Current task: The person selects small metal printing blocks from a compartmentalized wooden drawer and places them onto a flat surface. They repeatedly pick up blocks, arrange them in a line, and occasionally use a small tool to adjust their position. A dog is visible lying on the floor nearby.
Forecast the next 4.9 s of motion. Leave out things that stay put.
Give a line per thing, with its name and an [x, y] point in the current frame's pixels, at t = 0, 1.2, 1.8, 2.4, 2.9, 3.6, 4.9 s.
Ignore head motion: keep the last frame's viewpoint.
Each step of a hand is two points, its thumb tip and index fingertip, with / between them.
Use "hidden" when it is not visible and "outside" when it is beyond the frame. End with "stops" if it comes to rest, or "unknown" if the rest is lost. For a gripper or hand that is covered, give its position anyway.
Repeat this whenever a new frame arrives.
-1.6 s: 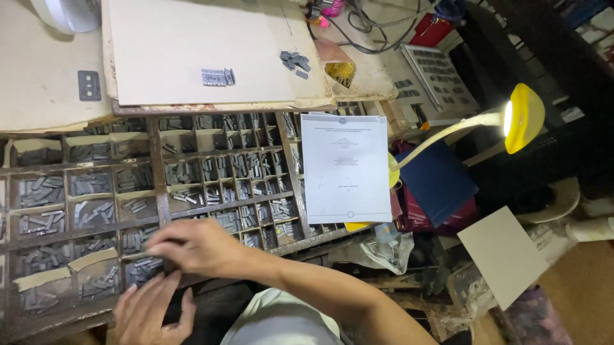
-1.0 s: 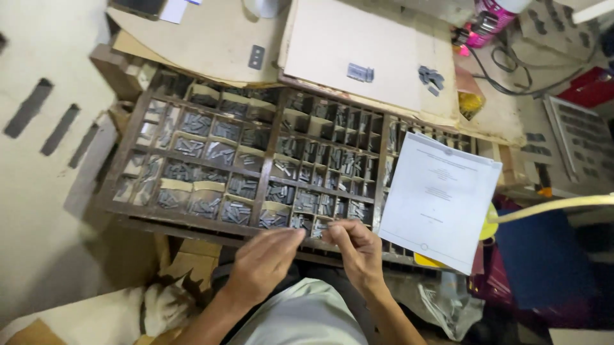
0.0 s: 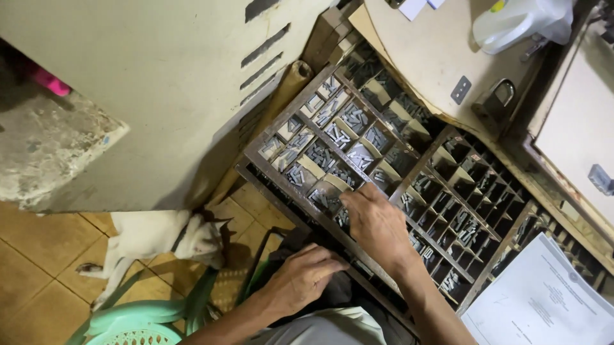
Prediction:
small metal type block: hidden [358, 217] [388, 249] [415, 268] [431, 269] [434, 286] [493, 270]
left hand: [333, 272]/[346, 266] [334, 245]/[343, 232] [372, 254]/[390, 243] [390, 277]/[419, 268] [424, 273]/[443, 256] [430, 288]/[449, 276] [403, 255]/[428, 224]
right hand: [350, 203]/[341, 199] [364, 215]/[363, 214] [395, 256]/[389, 245] [415, 278]/[402, 274] [440, 277]/[423, 270] [440, 291]/[427, 281] [495, 279]/[493, 276]

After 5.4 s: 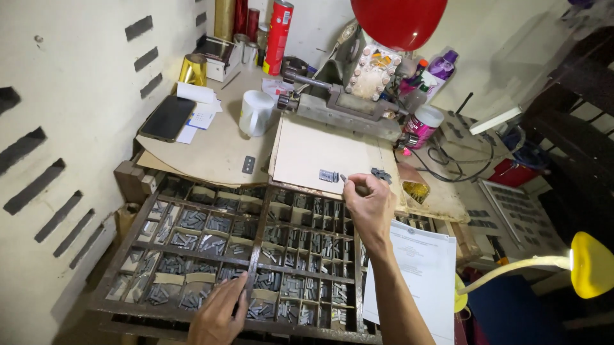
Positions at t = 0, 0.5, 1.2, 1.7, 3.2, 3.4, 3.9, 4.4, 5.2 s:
right hand: [349, 183]/[347, 180] [346, 183]/[343, 181] [343, 181]/[345, 175] [409, 177]/[398, 182] [343, 175]/[338, 179] [347, 172]/[343, 175] [339, 186]/[335, 158] [346, 186]/[340, 157] [347, 181]/[344, 161]

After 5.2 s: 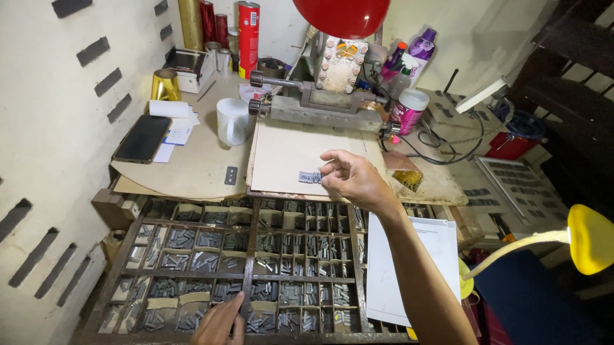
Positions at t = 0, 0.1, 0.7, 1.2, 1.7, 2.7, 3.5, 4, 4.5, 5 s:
left hand: [239, 314]/[243, 292] [241, 314]/[243, 291] [240, 314]/[244, 292] [240, 315]/[245, 293] [241, 316]/[244, 293] [240, 316]/[243, 292] [242, 317]/[243, 294] [239, 318]/[244, 294] [240, 318]/[243, 293] [229, 322]/[237, 300]
right hand: [325, 180]/[320, 160] [326, 179]/[324, 159] [321, 182]/[317, 160] [321, 175]/[317, 159] [315, 182]/[314, 160] [327, 189]/[324, 172] [324, 180]/[321, 166] [323, 175]/[320, 152] [318, 185]/[314, 160] [322, 180]/[312, 158]

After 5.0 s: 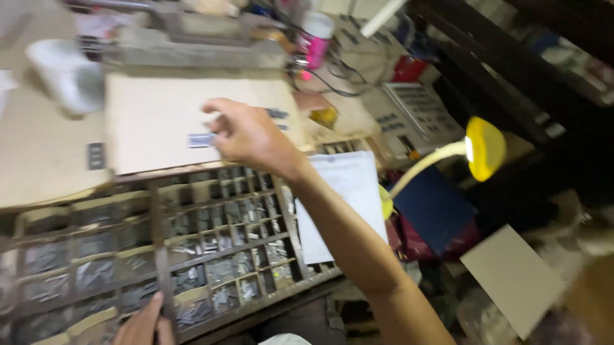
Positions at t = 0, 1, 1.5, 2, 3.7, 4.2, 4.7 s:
left hand: [158, 319]/[161, 294] [164, 312]/[170, 295] outside/[174, 339] outside/[174, 338] [238, 327]/[238, 312] unknown
right hand: [221, 137]/[201, 110] [258, 277]/[255, 275] [267, 257]/[265, 259] [273, 230]/[269, 225] [246, 312]/[246, 319] [264, 264]/[260, 268] [264, 265]/[265, 273]

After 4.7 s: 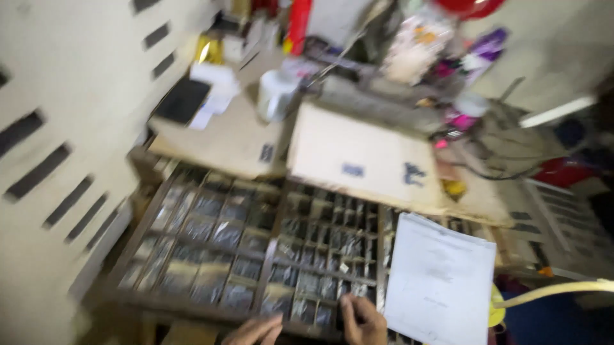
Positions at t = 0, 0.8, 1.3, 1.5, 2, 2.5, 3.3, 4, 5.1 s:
small metal type block: hidden hidden hidden hidden hidden hidden hidden [280, 292] [327, 328]
left hand: [279, 326]/[282, 316] outside outside outside outside outside outside [263, 340]/[265, 332] [323, 337]/[322, 314]
right hand: [345, 299]/[343, 307] [246, 299]/[244, 293] [210, 276]/[215, 286] [226, 276]/[224, 273] [239, 292]/[237, 287] [199, 290]/[201, 286] [206, 283]/[216, 294] [285, 291]/[282, 282] [336, 339]/[331, 323]

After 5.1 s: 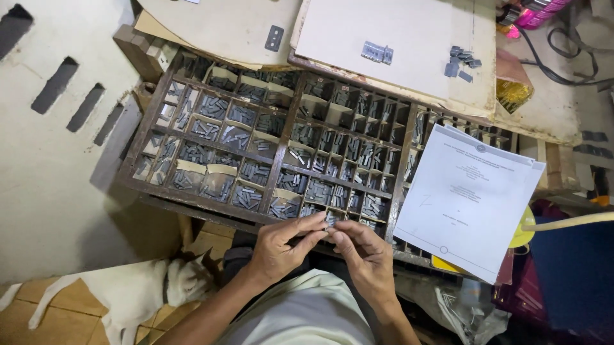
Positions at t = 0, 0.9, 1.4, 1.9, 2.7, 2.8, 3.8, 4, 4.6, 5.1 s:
small metal type block: [329, 228] [328, 234] [360, 158] [398, 65] [397, 56] [394, 60] hidden hidden hidden hidden
right hand: [337, 238]/[334, 224] [332, 242]/[328, 238] [342, 210]/[337, 209] [405, 73]/[399, 75] [394, 72]/[406, 27] [405, 70]/[425, 19] [424, 83]/[433, 34] [413, 86]/[424, 35] [418, 83]/[427, 38] [325, 206]/[323, 200]

